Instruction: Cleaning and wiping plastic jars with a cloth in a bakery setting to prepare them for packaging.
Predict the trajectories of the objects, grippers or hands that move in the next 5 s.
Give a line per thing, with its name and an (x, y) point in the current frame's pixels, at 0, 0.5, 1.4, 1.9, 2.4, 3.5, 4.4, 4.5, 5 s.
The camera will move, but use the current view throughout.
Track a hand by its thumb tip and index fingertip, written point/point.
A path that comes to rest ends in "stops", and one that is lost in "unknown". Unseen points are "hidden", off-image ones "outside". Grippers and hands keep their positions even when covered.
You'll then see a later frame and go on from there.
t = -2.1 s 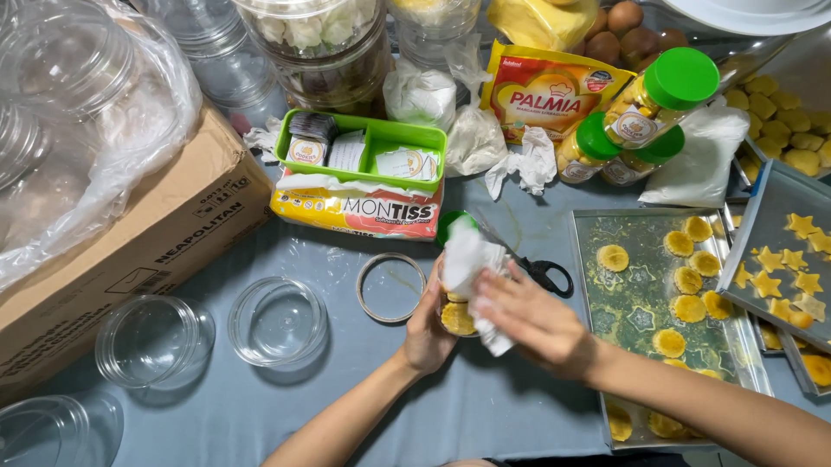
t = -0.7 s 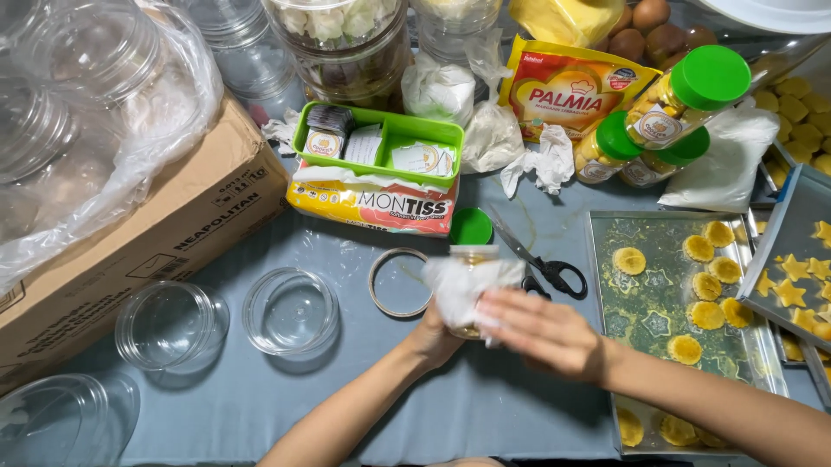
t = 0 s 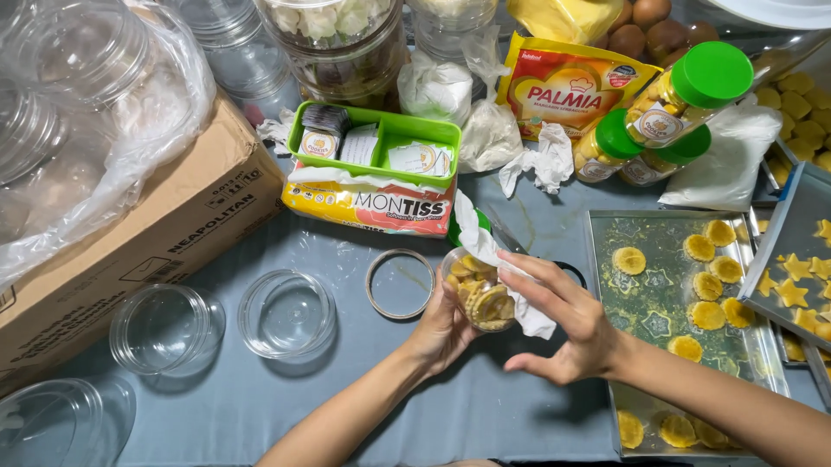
labelled jar of cookies: (478, 291) (529, 285) (525, 286) (535, 319) (534, 300) (553, 294) (510, 288) (514, 292) (513, 310)
white tissue: (500, 266) (564, 281) (616, 240) (579, 246) (590, 288) (590, 260) (569, 288) (563, 299) (568, 325)
left hand: (446, 280)/(465, 254) (439, 265)/(480, 254) (502, 333)/(475, 286) (515, 349)/(497, 300) (510, 342)/(488, 292) (459, 288)/(498, 268) (510, 322)/(483, 293) (510, 320)/(492, 300) (498, 334)/(482, 274)
right hand: (496, 362)/(498, 275) (505, 305)/(534, 246) (643, 295)/(660, 224) (607, 302)/(613, 234) (530, 336)/(535, 258) (546, 282)/(538, 260) (576, 270)/(529, 233) (573, 253)/(520, 240) (516, 343)/(510, 280)

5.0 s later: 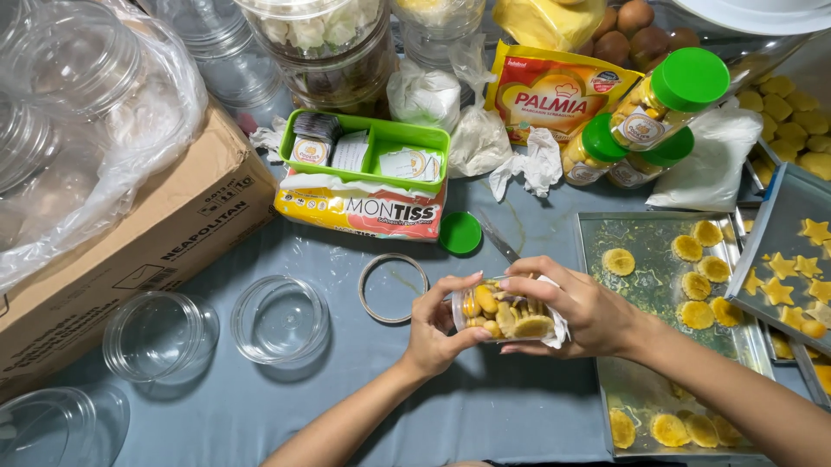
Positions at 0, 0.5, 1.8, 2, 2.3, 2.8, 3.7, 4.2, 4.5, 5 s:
labelled jar of cookies: (505, 311) (481, 282) (419, 275) (429, 278) (437, 279) (455, 298) (462, 310) (459, 311) (462, 312) (460, 317)
white tissue: (556, 324) (532, 317) (498, 350) stops
green screw lid: (460, 233) (460, 233) (460, 233) (457, 233) (478, 213) (467, 288) (474, 305) (468, 305) (479, 299) (476, 310)
left hand: (492, 336)/(475, 277) (458, 302)/(436, 244) (458, 294)/(384, 243) (464, 295)/(390, 245) (469, 301)/(403, 249) (486, 317)/(443, 250) (481, 343)/(467, 273) (478, 345)/(466, 270) (486, 347)/(470, 271) (478, 351)/(472, 282)
right hand: (508, 344)/(501, 281) (489, 332)/(512, 267) (508, 264)/(497, 253) (469, 253)/(461, 217) (470, 239)/(477, 182) (514, 289)/(444, 254) (504, 304)/(440, 290) (502, 307)/(450, 290) (471, 343)/(492, 275) (484, 356)/(458, 280)

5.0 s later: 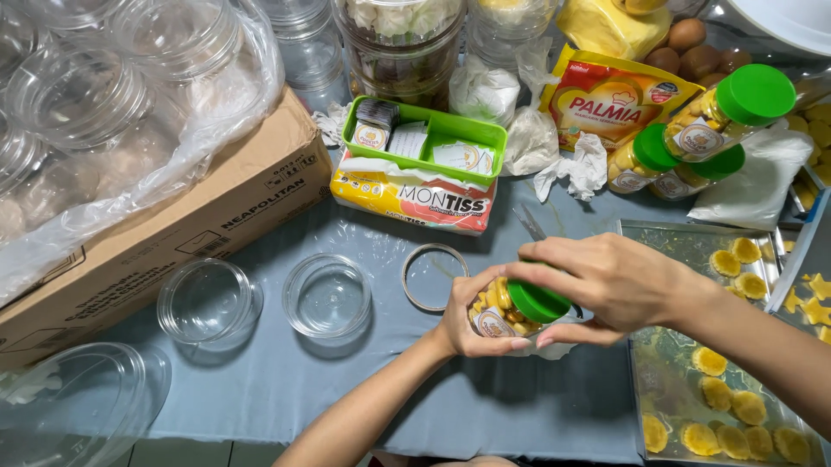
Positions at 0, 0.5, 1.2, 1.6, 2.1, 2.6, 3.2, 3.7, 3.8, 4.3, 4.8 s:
labelled jar of cookies: (509, 307) (515, 305) (519, 294) (536, 238) (697, 121) stops
white tissue: (552, 348) (552, 348) (552, 348) (552, 348) (552, 348) (552, 348) (552, 348) (552, 348) (552, 348) (523, 297) (545, 293)
green screw lid: (539, 297) (542, 290) (546, 277) (527, 230) (739, 90) stops
crumpled white tissue: (576, 169) (576, 169) (576, 169) (576, 169) (576, 169) (612, 153) (524, 156) (320, 201) (319, 206) (336, 220) (336, 220)
empty clear plastic jar: (327, 300) (327, 300) (327, 300) (327, 300) (327, 300) (327, 300) (327, 300) (327, 300) (327, 300) (332, 317) (321, 342)
clear plastic lid: (326, 296) (326, 296) (326, 296) (326, 296) (326, 296) (326, 296) (326, 296) (326, 296) (326, 296) (331, 315) (296, 340)
roll of clear tape: (434, 278) (434, 278) (434, 278) (434, 278) (434, 278) (434, 278) (434, 278) (434, 278) (434, 278) (434, 278) (353, 279)
green-lidded cookie jar: (727, 114) (727, 114) (727, 114) (721, 115) (762, 127) stops
left hand: (525, 341)/(521, 275) (541, 330)/(523, 265) (545, 321)/(520, 256) (576, 273)/(509, 214) (712, 149)/(700, 66) (623, 175)/(620, 108) (514, 185)/(509, 172) (337, 227)/(324, 224) (355, 236)/(329, 208) (371, 347)/(325, 283) (322, 391)/(273, 318)
right hand: (537, 344)/(513, 270) (531, 304)/(532, 267) (531, 287)/(535, 254) (688, 122)/(757, 60) (752, 145)/(787, 76) (750, 161)/outside (787, 195)/outside (628, 270)/(649, 219) (568, 330)/(560, 275) (525, 293)/(521, 294) (415, 302)/(409, 274)

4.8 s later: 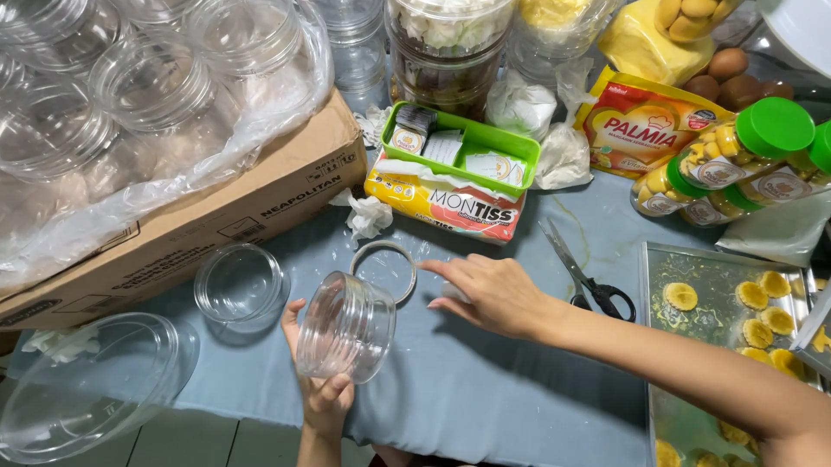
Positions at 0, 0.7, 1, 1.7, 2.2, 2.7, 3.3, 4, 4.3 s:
white tissue: (567, 304) (594, 303) (537, 350) (504, 269) (546, 287) (572, 269) (595, 252) (527, 277) (524, 277)
empty clear plastic jar: (348, 330) (311, 341) (304, 342) (425, 333) (528, 314) (577, 277) (520, 274) (535, 292) (545, 304)
clear plastic lid: (325, 324) (291, 337) (285, 338) (427, 331) (536, 310) (596, 273) (576, 277) (573, 250) (573, 250)
black-handled scissors: (582, 282) (582, 288) (526, 329) (390, 287) stops
left hand: (346, 375)/(303, 302) (310, 389)/(259, 313) (302, 388)/(255, 317) (442, 387)/(360, 305) (480, 280)/(504, 272) (573, 333)/(533, 234) (501, 296)/(494, 230) (494, 284)/(533, 242) (501, 284)/(558, 281)
right hand: (438, 302)/(435, 273) (578, 291)/(598, 292) (517, 327)/(549, 334) (509, 297)/(464, 259) (505, 338)/(506, 295) (571, 279)/(561, 241) (578, 251)/(557, 232) (549, 301)/(533, 300) (552, 364)/(536, 305)

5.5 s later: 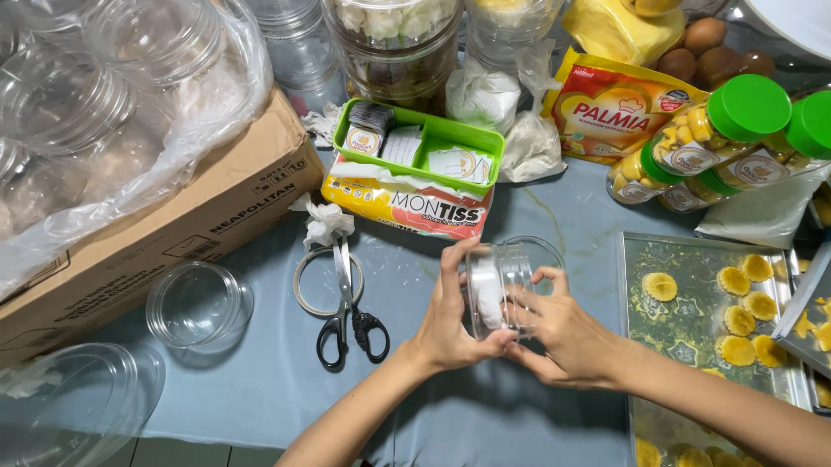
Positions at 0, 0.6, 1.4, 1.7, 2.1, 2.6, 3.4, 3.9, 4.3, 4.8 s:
white tissue: (488, 296) (530, 281) (495, 281) (501, 312) (579, 260) (505, 323) (482, 298) (509, 342) (525, 283) (485, 314)
empty clear plastic jar: (500, 293) (523, 289) (490, 299) (501, 287) (487, 272) (496, 319) (499, 300) (519, 312) (528, 298) (508, 307)
left hand: (509, 333)/(479, 243) (521, 314)/(538, 328) (466, 301)/(492, 248) (508, 345)/(490, 261) (500, 324)/(475, 250) (475, 336)/(514, 261) (496, 348)/(490, 250) (513, 371)/(521, 292) (526, 331)/(532, 321) (499, 362)/(494, 250)
right hand: (499, 349)/(497, 322) (559, 287)/(522, 288) (498, 340)/(509, 294) (532, 349)/(507, 314) (598, 263)/(588, 239) (530, 334)/(526, 332) (538, 338)/(494, 321) (547, 344)/(511, 341) (607, 327)/(522, 274) (534, 393)/(497, 349)

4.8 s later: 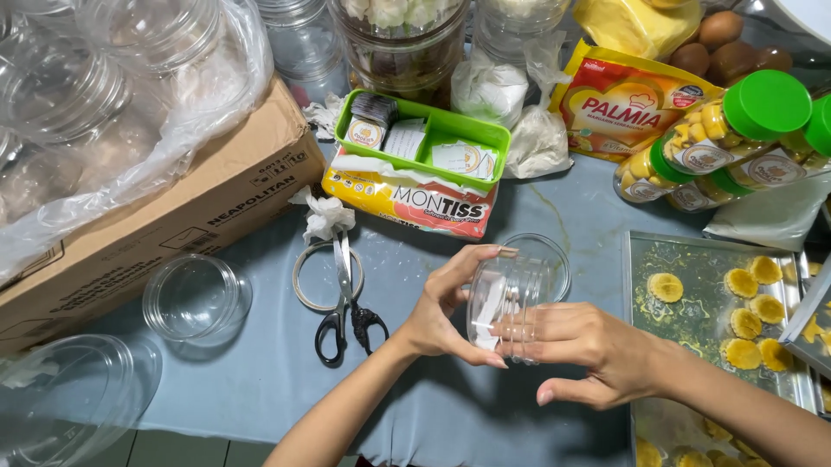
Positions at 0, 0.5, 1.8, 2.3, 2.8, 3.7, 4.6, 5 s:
white tissue: (488, 315) (477, 278) (587, 322) (459, 295) (474, 315) (439, 307) (536, 255) (500, 307)
empty clear plastic jar: (512, 309) (490, 325) (453, 304) (482, 307) (488, 302) (465, 302) (440, 262) (430, 277)
left hand: (501, 365)/(498, 251) (434, 299)/(516, 266) (393, 312)/(471, 230) (430, 323)/(485, 255) (474, 343)/(499, 249) (441, 327)/(480, 261) (423, 279)/(423, 216) (388, 292)/(410, 234)
right hand: (536, 398)/(499, 352) (479, 412)/(474, 311) (604, 361)/(578, 325) (490, 337)/(466, 310) (485, 329)/(476, 327) (472, 329)/(453, 305) (553, 287)/(542, 283) (567, 334)/(519, 320)

